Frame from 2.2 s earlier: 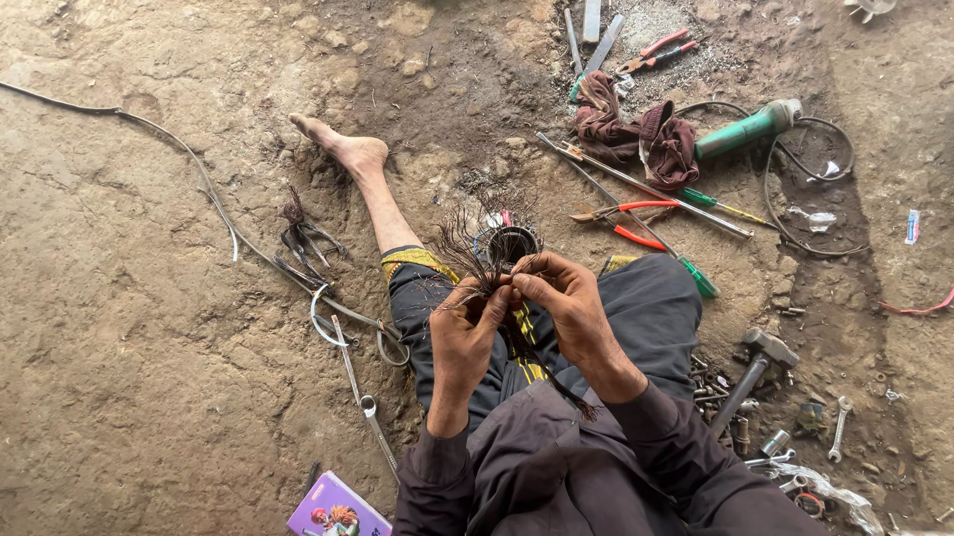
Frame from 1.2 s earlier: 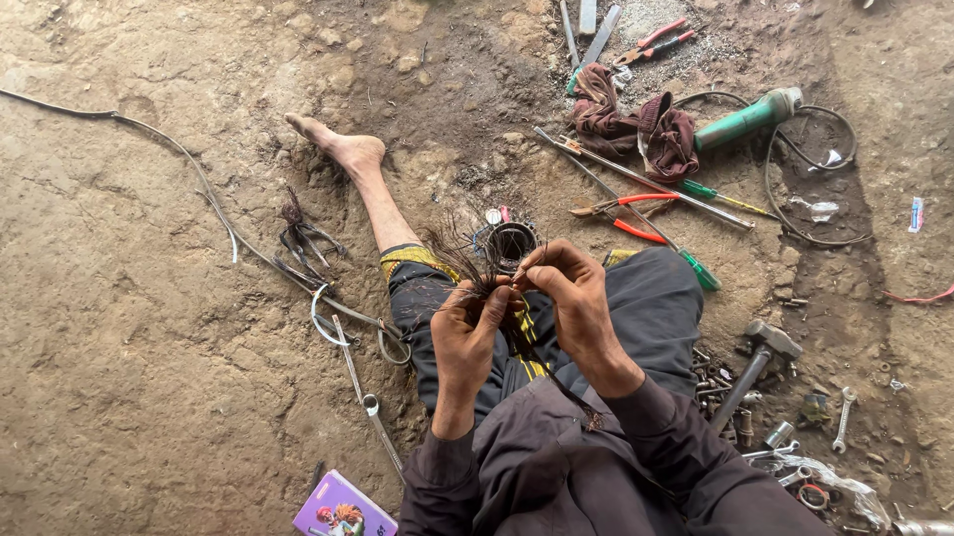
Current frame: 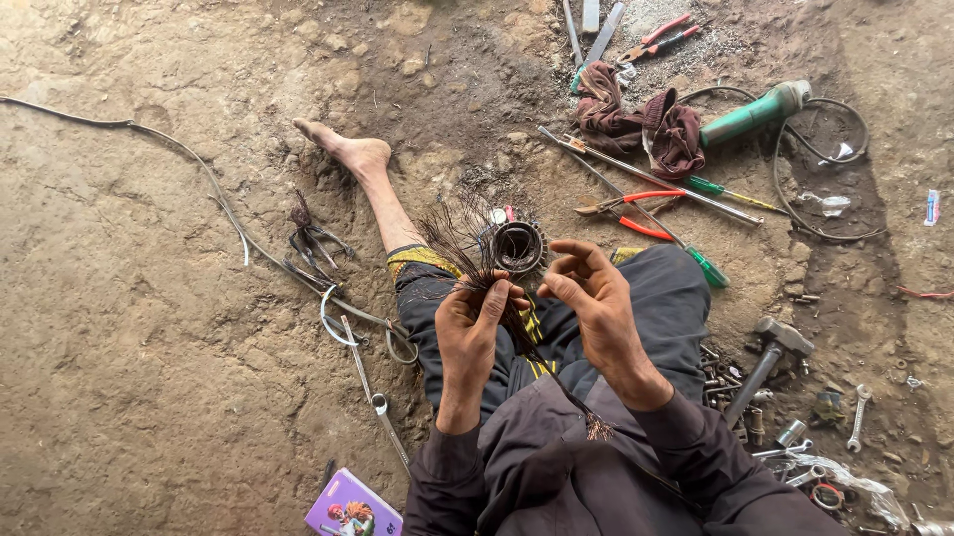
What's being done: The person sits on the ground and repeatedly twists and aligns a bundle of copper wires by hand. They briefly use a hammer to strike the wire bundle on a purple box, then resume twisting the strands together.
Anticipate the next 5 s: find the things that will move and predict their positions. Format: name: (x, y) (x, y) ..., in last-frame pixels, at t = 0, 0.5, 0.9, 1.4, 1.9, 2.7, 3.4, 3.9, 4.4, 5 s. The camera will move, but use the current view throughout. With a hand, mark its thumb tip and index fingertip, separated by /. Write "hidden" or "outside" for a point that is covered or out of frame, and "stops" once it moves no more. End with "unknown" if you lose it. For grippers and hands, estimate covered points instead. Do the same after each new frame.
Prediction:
right hand: (554, 279)/(553, 248) (565, 272)/(550, 254) (537, 265)/(523, 258) (541, 258)/(528, 261) (542, 269)/(525, 253) (528, 262)/(521, 253) (527, 255)/(516, 250) (581, 230)/(522, 244) (584, 230)/(524, 249) (524, 257)/(519, 260)

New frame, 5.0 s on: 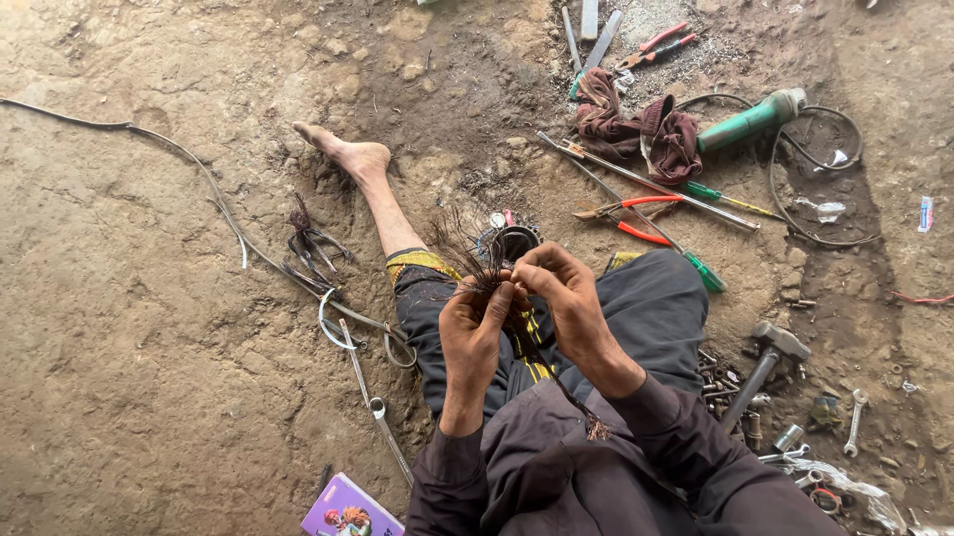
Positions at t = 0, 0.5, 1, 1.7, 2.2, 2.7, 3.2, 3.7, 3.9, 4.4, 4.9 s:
right hand: (527, 269)/(522, 272) (538, 283)/(534, 282) (547, 260)/(537, 248) (618, 256)/(590, 237) (531, 261)/(524, 254) (540, 254)/(528, 250) (532, 284)/(529, 276) (533, 286)/(533, 278) (531, 286)/(530, 278) (545, 266)/(537, 264) (552, 282)/(551, 274)

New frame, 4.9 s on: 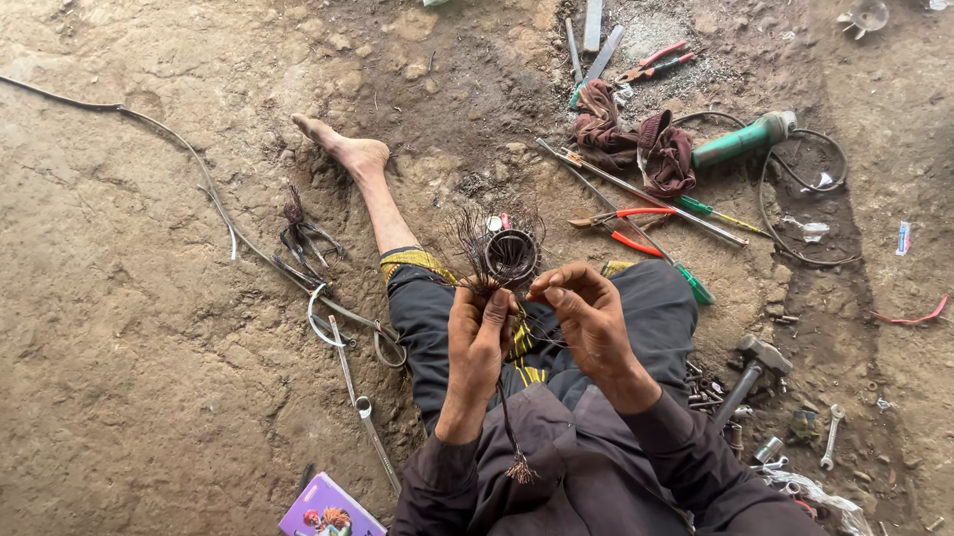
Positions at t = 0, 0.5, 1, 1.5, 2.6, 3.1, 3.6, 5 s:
bundle of copper wires: (487, 293) (490, 299) (470, 297) (471, 298) (470, 293) (467, 294) (450, 284) (464, 289)
left hand: (501, 292)/(505, 294) (504, 297)/(506, 298) (487, 296)/(485, 295) (486, 291)/(482, 290) (488, 288)/(480, 284) (484, 289)/(477, 284) (465, 280)/(466, 284) (476, 291)/(486, 282)
right hand: (556, 290)/(555, 282) (577, 288)/(571, 281) (609, 270)/(599, 244) (534, 313)/(529, 291) (540, 314)/(533, 278) (523, 331)/(525, 294) (564, 334)/(555, 298) (574, 271)/(570, 238)

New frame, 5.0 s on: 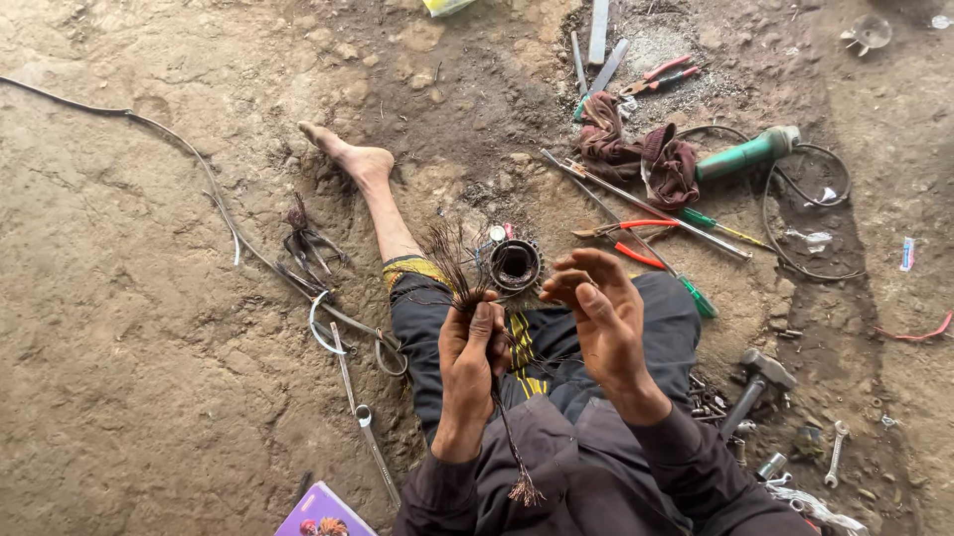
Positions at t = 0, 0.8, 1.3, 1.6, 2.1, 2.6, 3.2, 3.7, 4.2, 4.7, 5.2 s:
bundle of copper wires: (470, 305) (473, 312) (475, 313) (478, 309) (483, 302) (486, 313) stops
left hand: (481, 307)/(492, 298) (486, 313)/(497, 307) (488, 313)/(499, 307) (489, 312)/(501, 304) (492, 303)/(504, 294) (499, 318)/(511, 312) (504, 317)/(517, 311) (497, 312)/(507, 303) (506, 321)/(517, 315) stops
right hand: (582, 289)/(577, 255) (578, 300)/(588, 269) (583, 302)/(594, 271) (583, 301)/(590, 265) (561, 312)/(554, 306) (607, 291)/(575, 284) (548, 294)/(545, 288) (561, 283)/(559, 271) (568, 286)/(563, 285) (592, 278)/(567, 246) (590, 293)/(589, 277)

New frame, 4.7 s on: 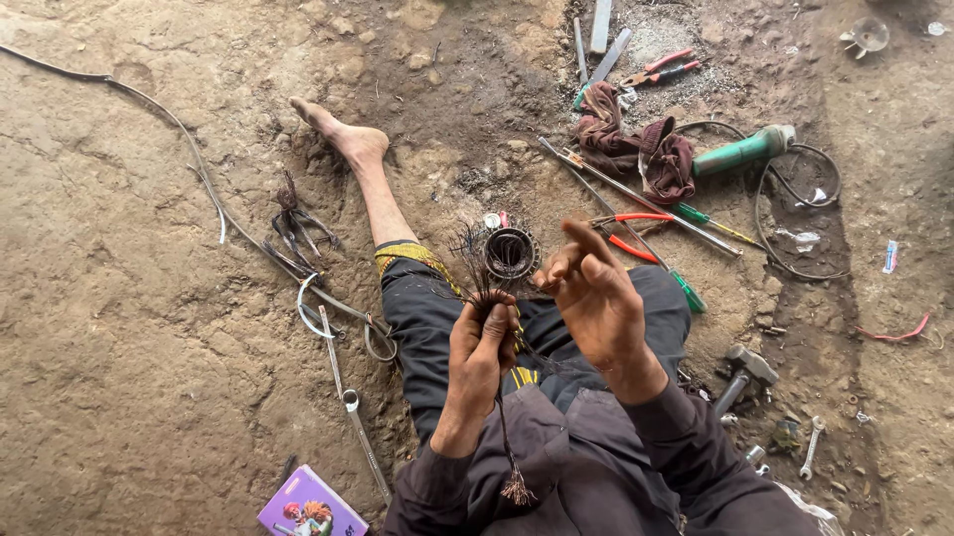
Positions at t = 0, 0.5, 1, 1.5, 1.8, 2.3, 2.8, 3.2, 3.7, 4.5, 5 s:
bundle of copper wires: (486, 304) (485, 302) (492, 301) (486, 289) (491, 280) (480, 281) (481, 289) (480, 287) (482, 281) (490, 283) (471, 286)
left hand: (500, 306)/(512, 302) (496, 301)/(511, 297) (499, 302)/(509, 299) (489, 290)/(499, 280) (500, 280)/(510, 273) (494, 281)/(506, 275) (492, 292)/(504, 285) (491, 290)/(503, 281) (492, 284)/(507, 279) (496, 284)/(510, 277) (477, 286)/(491, 280)
right hand: (592, 263)/(568, 230) (588, 279)/(587, 264) (586, 273)/(584, 266) (576, 274)/(572, 258) (585, 264)/(584, 242) (586, 263)/(582, 245) (585, 265)/(582, 253) (583, 269)/(580, 248) (587, 264)/(584, 246) (560, 309)/(556, 304) (561, 319)/(558, 312)

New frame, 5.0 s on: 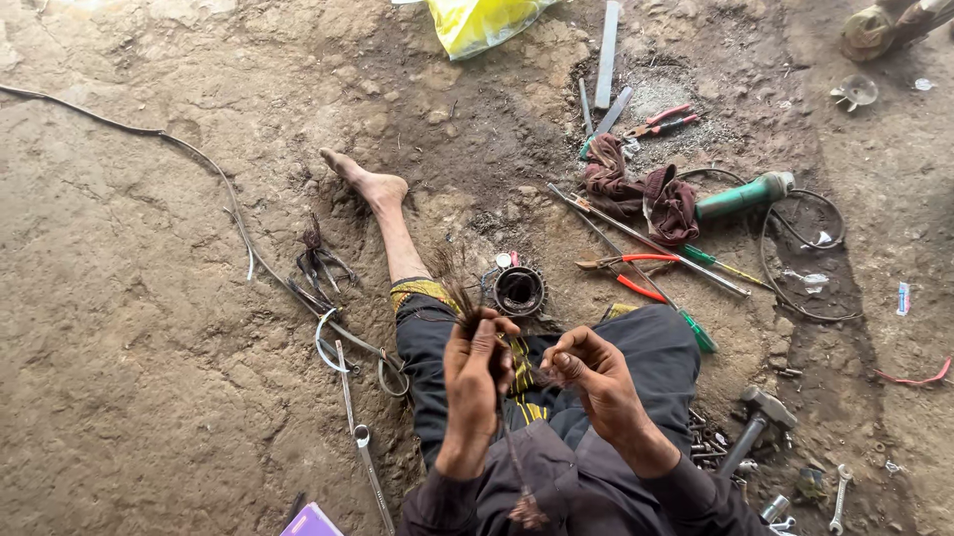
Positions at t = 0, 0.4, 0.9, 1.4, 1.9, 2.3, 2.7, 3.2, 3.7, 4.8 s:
bundle of copper wires: (475, 323) (483, 323) (484, 327) (493, 323) (504, 329) (483, 327) (478, 325) (491, 329) stops
left hand: (481, 323)/(494, 318) (493, 324)/(501, 318) (494, 326)/(504, 321) (501, 323)/(511, 323) (515, 329)/(526, 331) (486, 320)/(505, 326) (487, 320)/(502, 324) (502, 328)/(516, 330) (505, 333)/(517, 335) (499, 325)/(514, 329)
right hand: (562, 356)/(560, 350) (587, 324)/(565, 307) (549, 316)/(540, 302) (523, 335)/(519, 326) (541, 334)/(535, 329) (549, 340)/(545, 335) (566, 363)/(564, 356) (587, 312)/(567, 301) (557, 320)/(548, 312) (552, 339)/(548, 331)

